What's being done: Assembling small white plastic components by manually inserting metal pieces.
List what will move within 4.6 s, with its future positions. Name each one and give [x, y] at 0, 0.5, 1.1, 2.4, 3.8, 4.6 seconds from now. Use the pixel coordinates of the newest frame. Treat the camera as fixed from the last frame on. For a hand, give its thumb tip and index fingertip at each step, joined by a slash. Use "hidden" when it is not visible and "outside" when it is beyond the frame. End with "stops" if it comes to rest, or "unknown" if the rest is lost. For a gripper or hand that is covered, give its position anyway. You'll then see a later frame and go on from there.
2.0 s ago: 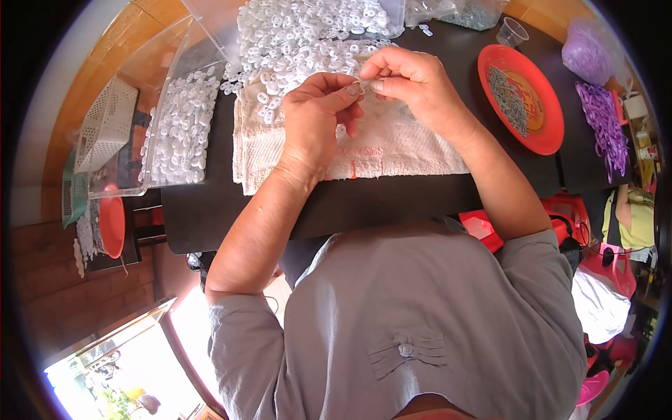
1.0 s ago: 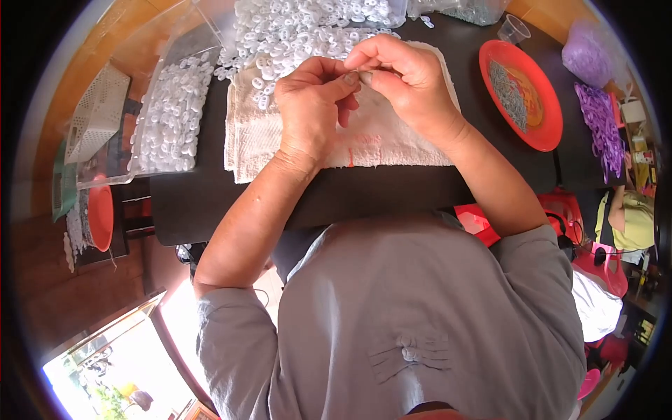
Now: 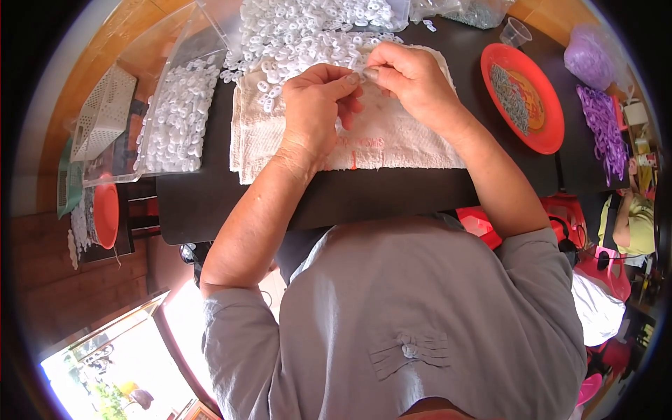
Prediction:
white oval plastic piece: [359, 76] [341, 62] [330, 58] [353, 69] [353, 73] [369, 87]
white oval plastic piece: hidden [338, 119] [324, 108] [371, 60] [361, 70] [373, 81]
left hand: [355, 77]/[356, 78] [333, 59]/[337, 63] [322, 57]/[326, 60] [348, 68]/[350, 72] [348, 73]/[351, 75] [381, 97]/[369, 77]
right hand: [374, 70]/[373, 72] [364, 68]/[363, 63] [350, 124]/[347, 119] [379, 57]/[372, 56] [369, 65]/[362, 64] [375, 74]/[374, 87]

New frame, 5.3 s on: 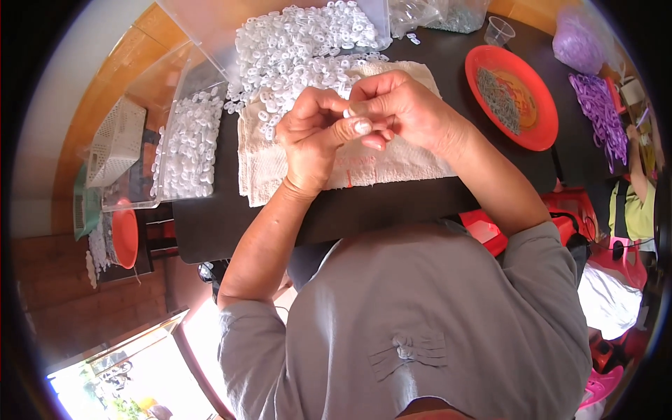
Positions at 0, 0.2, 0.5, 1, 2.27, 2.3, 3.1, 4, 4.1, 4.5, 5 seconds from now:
white oval plastic piece: [349, 114] [283, 91] hidden hidden hidden hidden hidden hidden hidden hidden hidden
white oval plastic piece: [348, 112] [283, 90] hidden hidden hidden hidden hidden hidden hidden hidden hidden
left hand: [366, 117]/[346, 105] [277, 92]/[265, 85] [118, 121]/[111, 116] [337, 105]/[342, 98] [341, 104]/[345, 96] [341, 104]/[344, 96] [335, 99]/[338, 94] [344, 102]/[344, 99] [344, 104]/[345, 102] [338, 101]/[339, 100] [339, 100]/[340, 100]
right hand: [354, 101]/[356, 116] [363, 78]/[368, 87] [381, 87]/[379, 86] [375, 126]/[374, 125] [355, 103]/[357, 102] [355, 102]/[356, 100] [353, 100]/[350, 98] [359, 97]/[350, 93] [358, 99]/[348, 96] [352, 93]/[339, 88] [358, 92]/[357, 92]

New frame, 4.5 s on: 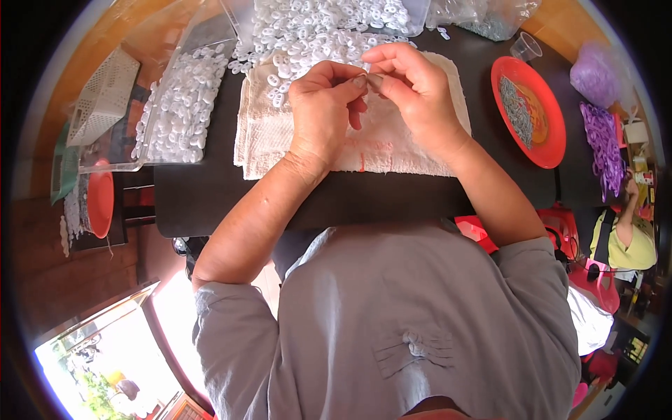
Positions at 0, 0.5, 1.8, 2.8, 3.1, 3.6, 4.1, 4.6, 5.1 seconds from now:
white oval plastic piece: [364, 78] [368, 77] [341, 64] [357, 68] [365, 74] [367, 77] [370, 81] [366, 87] [369, 89]
white oval plastic piece: hidden hidden hidden [385, 64] [383, 71] [375, 78] [379, 76] [378, 74] [373, 80]
left hand: [362, 79]/[363, 78] [363, 78]/[364, 78] [338, 63]/[338, 63] [351, 68]/[352, 68] [358, 72]/[360, 72] [361, 76]/[362, 76] [375, 91]/[376, 68] [371, 94]/[367, 56] [375, 98]/[371, 60]
right hand: [380, 73]/[368, 65] [384, 74]/[383, 74] [378, 97]/[376, 93] [389, 60]/[388, 69] [388, 68]/[386, 76] [381, 76]/[379, 82] [387, 75]/[386, 84] [385, 76]/[383, 82] [383, 78]/[384, 88]

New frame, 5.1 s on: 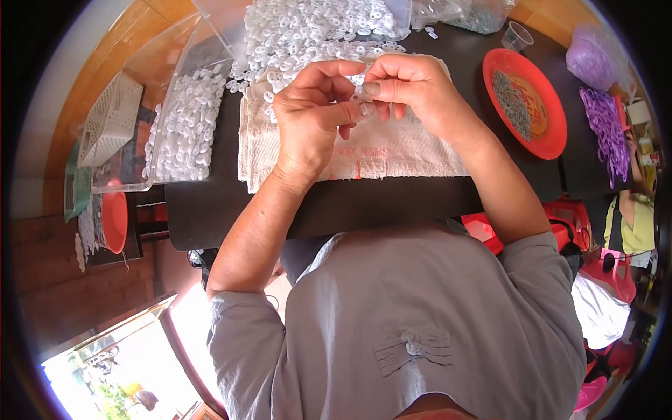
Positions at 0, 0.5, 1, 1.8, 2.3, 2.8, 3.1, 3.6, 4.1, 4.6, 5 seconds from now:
white oval plastic piece: [357, 98] [366, 99] [366, 104] [360, 107] [367, 87] [364, 82] [368, 80] [367, 88] [368, 79] stops
white oval plastic piece: [360, 89] [366, 91] [365, 101] [359, 105] [369, 81] [367, 78] [371, 76] [370, 86] [370, 76] stops
left hand: [364, 106]/[357, 69] [377, 111]/[363, 84] [378, 122]/[364, 95] [374, 121]/[357, 102] [368, 96]/[360, 80] [361, 87]/[358, 87] [364, 87]/[364, 90] [360, 92]/[363, 95] [365, 88]/[365, 93] [372, 94]/[372, 93] [367, 87]/[368, 90]
right hand: [369, 86]/[371, 96] [372, 84]/[376, 101] [370, 94]/[376, 111] [365, 98]/[365, 113] [377, 79]/[384, 93] [380, 80]/[377, 86] [381, 76]/[380, 83] [377, 84]/[379, 95] [379, 72]/[377, 84] [383, 69]/[380, 79] [382, 74]/[379, 80]

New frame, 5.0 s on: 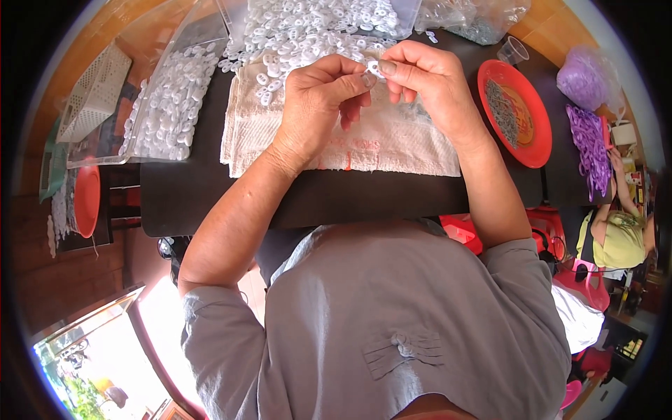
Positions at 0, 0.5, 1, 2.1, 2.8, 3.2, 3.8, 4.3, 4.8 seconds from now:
white oval plastic piece: [374, 69] [366, 104] [370, 115] [388, 92] [384, 96] outside hidden hidden hidden
white oval plastic piece: [376, 67] [366, 103] [369, 114] [388, 90] [384, 95] outside hidden hidden hidden
white oval plastic piece: hidden hidden hidden hidden hidden hidden hidden [375, 69] [362, 87]
left hand: [368, 77]/[368, 81] [325, 60]/[329, 53] [338, 67]/[344, 58] [362, 85]/[377, 71] [379, 109]/[377, 90] [201, 6]/outside [332, 59]/[329, 52] [371, 71]/[372, 72] [360, 85]/[357, 85]
right hand: [385, 67]/[380, 73] [377, 99]/[380, 94] [385, 118]/[382, 114] [395, 96]/[395, 99] [394, 88]/[395, 101] [412, 65]/[411, 68] [382, 76]/[374, 71] [388, 64]/[383, 65] [417, 73]/[416, 70]

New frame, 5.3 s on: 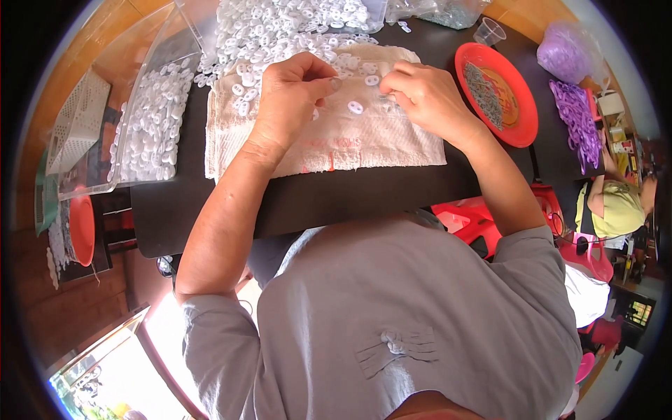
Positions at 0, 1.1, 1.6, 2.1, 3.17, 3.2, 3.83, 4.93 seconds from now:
white oval plastic piece: [339, 82] [346, 72] [340, 73] [339, 82] [335, 75] [335, 74] [327, 68] [330, 67]
white oval plastic piece: [355, 107] [355, 107] [355, 107] [355, 107] [355, 107] [355, 107] [349, 106] [371, 113]
left hand: [338, 81]/[334, 80] [336, 74]/[338, 71] [335, 73]/[335, 71] [336, 78]/[336, 78] [332, 77]/[333, 74] [332, 78]/[332, 75] [321, 68]/[321, 67] [324, 67]/[325, 68]
right hand: [400, 93]/[393, 93] [360, 73]/[354, 70] [355, 75]/[345, 67] [353, 79]/[338, 72] [349, 74]/[345, 69] [348, 75]/[345, 71] [354, 101]/[362, 97] [381, 111]/[374, 108]

